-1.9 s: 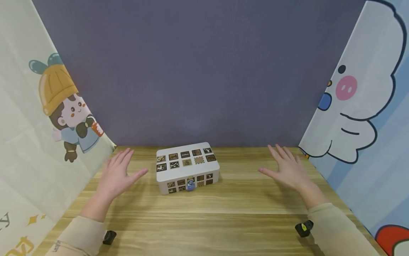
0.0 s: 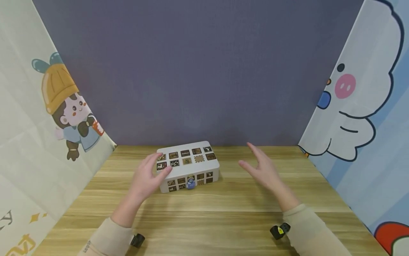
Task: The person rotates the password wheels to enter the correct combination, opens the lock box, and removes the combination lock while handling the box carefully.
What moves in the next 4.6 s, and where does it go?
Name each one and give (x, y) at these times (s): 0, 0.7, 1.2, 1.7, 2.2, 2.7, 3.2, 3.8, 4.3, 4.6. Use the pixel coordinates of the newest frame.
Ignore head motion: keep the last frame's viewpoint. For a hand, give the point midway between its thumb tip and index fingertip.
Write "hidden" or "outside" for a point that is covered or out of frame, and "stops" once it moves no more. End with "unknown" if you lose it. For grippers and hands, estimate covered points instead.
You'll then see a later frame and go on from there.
left hand: (167, 160) (172, 163) (177, 168) (179, 171) (179, 182) (181, 185) (183, 189) (185, 192) stops
right hand: (246, 153) (235, 157) (228, 160) (221, 165) (213, 175) (208, 181) (205, 184) (200, 189) (197, 191) (195, 192)

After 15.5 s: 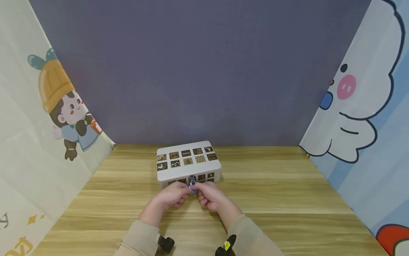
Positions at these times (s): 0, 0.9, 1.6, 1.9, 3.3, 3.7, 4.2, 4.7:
right hand: (193, 191) (194, 190) (197, 187) (200, 185) (194, 191) stops

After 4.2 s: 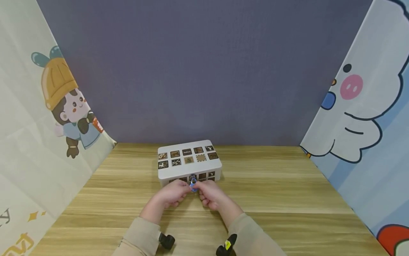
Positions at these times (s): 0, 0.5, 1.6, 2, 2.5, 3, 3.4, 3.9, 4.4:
right hand: (194, 190) (195, 190) (198, 186) (201, 184) (199, 186) (195, 190) stops

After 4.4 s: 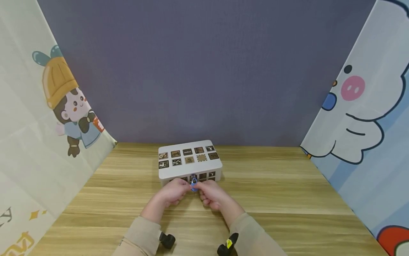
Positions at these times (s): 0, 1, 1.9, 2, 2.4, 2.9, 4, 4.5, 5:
right hand: (194, 190) (195, 190) (196, 188) (198, 187) (200, 184) (200, 185) (195, 190) stops

